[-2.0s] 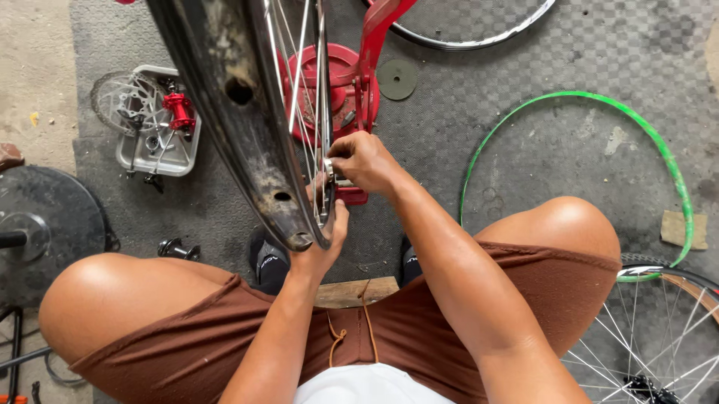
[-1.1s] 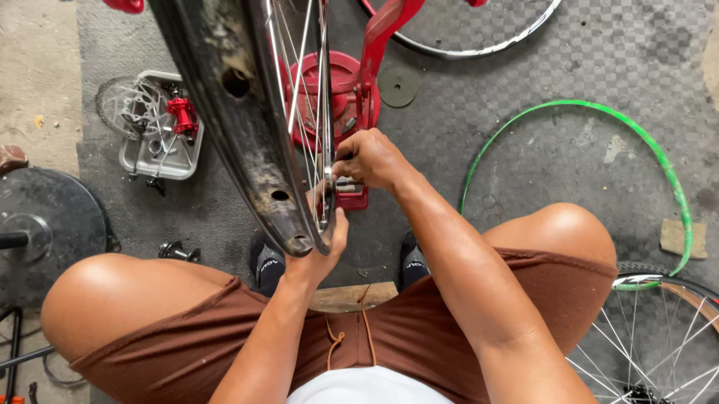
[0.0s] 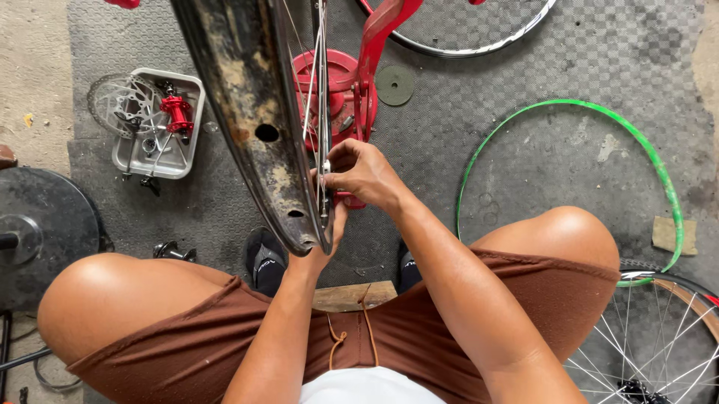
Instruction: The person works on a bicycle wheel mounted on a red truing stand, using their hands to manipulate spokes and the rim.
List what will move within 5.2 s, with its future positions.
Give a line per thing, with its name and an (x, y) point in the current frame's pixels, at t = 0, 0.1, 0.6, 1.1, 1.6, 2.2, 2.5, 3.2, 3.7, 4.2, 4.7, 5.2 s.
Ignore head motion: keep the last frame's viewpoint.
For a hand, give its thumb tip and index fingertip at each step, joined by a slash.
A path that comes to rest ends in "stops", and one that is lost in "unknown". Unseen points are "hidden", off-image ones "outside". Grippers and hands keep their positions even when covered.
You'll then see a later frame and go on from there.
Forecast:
black-rimmed bicycle wheel without tire: (265, 110) (261, 109) (253, 116) (271, 119) (272, 120) (285, 126) (293, 123) (274, 133) (261, 119) (273, 114) (291, 110) (264, 112)
small silver spoke wrench: (326, 168) (325, 170) (322, 176) (328, 172) (325, 172) (331, 178) (337, 155) (331, 170) (324, 178) (330, 172) (329, 168) (331, 156)
left hand: (342, 202)/(324, 178) (342, 204)/(330, 186) (340, 207)/(320, 174) (340, 205)/(326, 189) (346, 209)/(337, 198) (348, 212)/(333, 200) (359, 212)/(336, 199) (344, 204)/(334, 195) (339, 210)/(333, 201) (340, 211)/(333, 210) (354, 221)/(336, 218) (340, 205)/(320, 186)
right hand: (320, 178)/(324, 160) (321, 179)/(328, 165) (335, 181)/(324, 167) (327, 172)/(320, 174) (327, 187)/(314, 177) (334, 184)/(328, 172) (329, 170)/(332, 149) (324, 185)/(327, 164) (325, 185)/(315, 176) (343, 175)/(330, 163) (325, 170)/(317, 170) (328, 165)/(339, 157)

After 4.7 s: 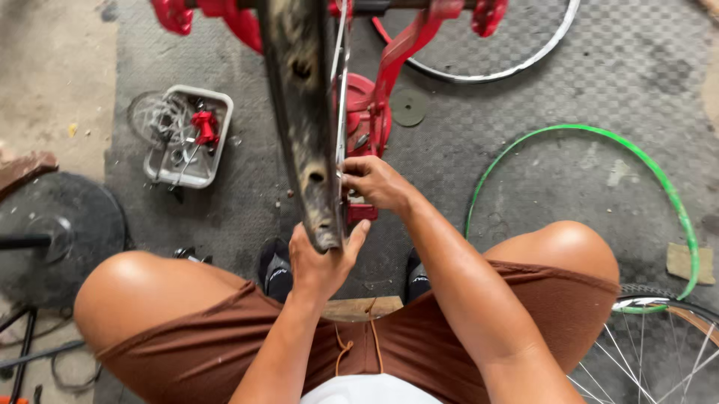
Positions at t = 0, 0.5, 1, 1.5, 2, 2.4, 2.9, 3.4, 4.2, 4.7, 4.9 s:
black-rimmed bicycle wheel without tire: (308, 121) (283, 122) (282, 129) (291, 131) (282, 129) (283, 118) (280, 124) (275, 129) (269, 129) (279, 131) (275, 132)
small silver spoke wrench: (340, 177) (342, 165) (340, 179) (338, 183) (334, 189) (335, 191) (329, 169) (346, 176) (335, 186) (339, 185) (336, 179)
left hand: (363, 224)/(346, 221) (350, 209)/(332, 191) (352, 210)/(336, 194) (351, 215)/(341, 209) (347, 215)/(339, 212) (345, 215)/(333, 199) (358, 215)/(337, 197) (352, 204)/(337, 186) (349, 214)/(315, 182) (347, 211)/(338, 194) (349, 205)/(339, 188)
right hand: (336, 179)/(329, 179) (339, 173)/(349, 167) (337, 191)/(337, 173) (330, 191)/(337, 178) (341, 197)/(322, 180) (347, 194)/(329, 182) (336, 173)/(336, 169) (340, 186)/(343, 170) (337, 192)/(325, 185) (341, 181)/(338, 176) (337, 169)/(333, 179)

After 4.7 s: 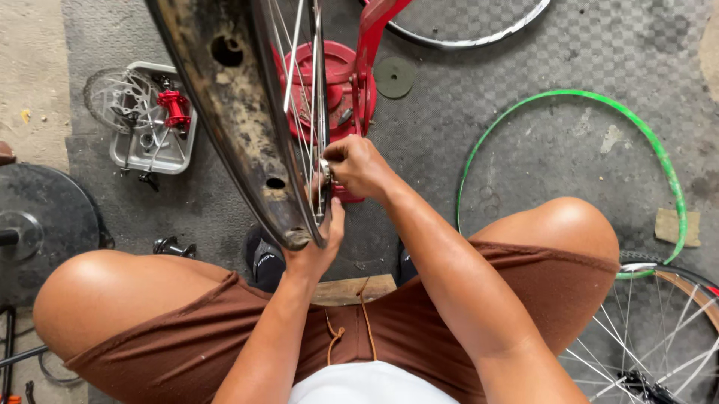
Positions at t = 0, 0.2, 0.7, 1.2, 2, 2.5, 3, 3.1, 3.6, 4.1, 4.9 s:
black-rimmed bicycle wheel without tire: (254, 114) (249, 115) (256, 114) (278, 119) (280, 106) (275, 101) (254, 113) (241, 113) (239, 115) (229, 121) (241, 117)
small silver spoke wrench: (325, 171) (322, 165) (320, 173) (326, 174) (337, 158) (325, 161) (323, 171) (321, 172) (319, 162) (318, 168) (337, 146)
left hand: (333, 201)/(323, 184) (336, 194)/(324, 176) (340, 207)/(318, 177) (342, 207)/(329, 197) (341, 197)/(333, 189) (336, 198)/(333, 196) (339, 202)/(318, 172) (336, 204)/(320, 178) (338, 201)/(315, 180) (332, 207)/(314, 174) (339, 196)/(314, 168)
right hand: (327, 166)/(324, 160) (321, 154)/(318, 165) (315, 181)/(300, 173) (323, 180)/(318, 169) (329, 169)/(334, 150) (314, 170)/(329, 158) (333, 179)/(316, 169) (333, 166)/(324, 156) (314, 175)/(327, 168) (329, 170)/(323, 158) (330, 160)/(332, 137)

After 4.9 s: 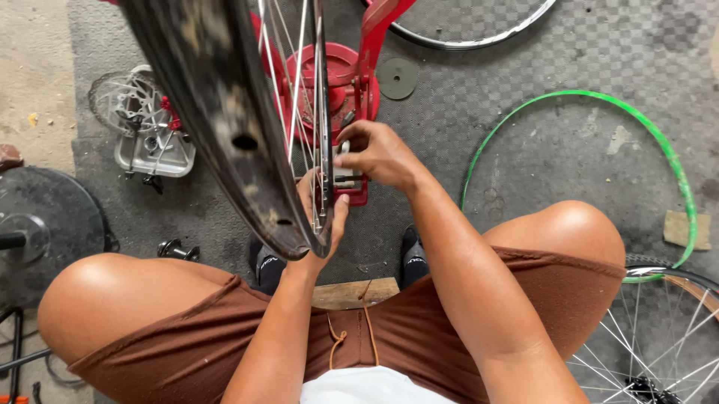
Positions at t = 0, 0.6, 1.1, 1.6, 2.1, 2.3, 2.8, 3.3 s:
black-rimmed bicycle wheel without tire: (249, 119) (260, 114) (267, 118) (274, 128) (251, 118) (265, 124) (286, 130) (299, 118)
small silver spoke wrench: (344, 148) (328, 163) (326, 174) (329, 166) (329, 172) (330, 172) (331, 166) (344, 162)
left hand: (345, 198)/(321, 170) (341, 201)/(331, 187) (343, 207)/(332, 193) (344, 210)/(340, 203) (339, 210)/(327, 183) (343, 207)/(327, 180) (343, 205)/(338, 202) (348, 212)/(341, 214)
right hand: (337, 162)/(339, 140) (319, 173)/(330, 163) (335, 177)/(333, 169) (322, 175)/(334, 168) (335, 171)/(328, 160) (333, 179)/(327, 167) (323, 181)/(331, 172) (339, 177)/(326, 171)

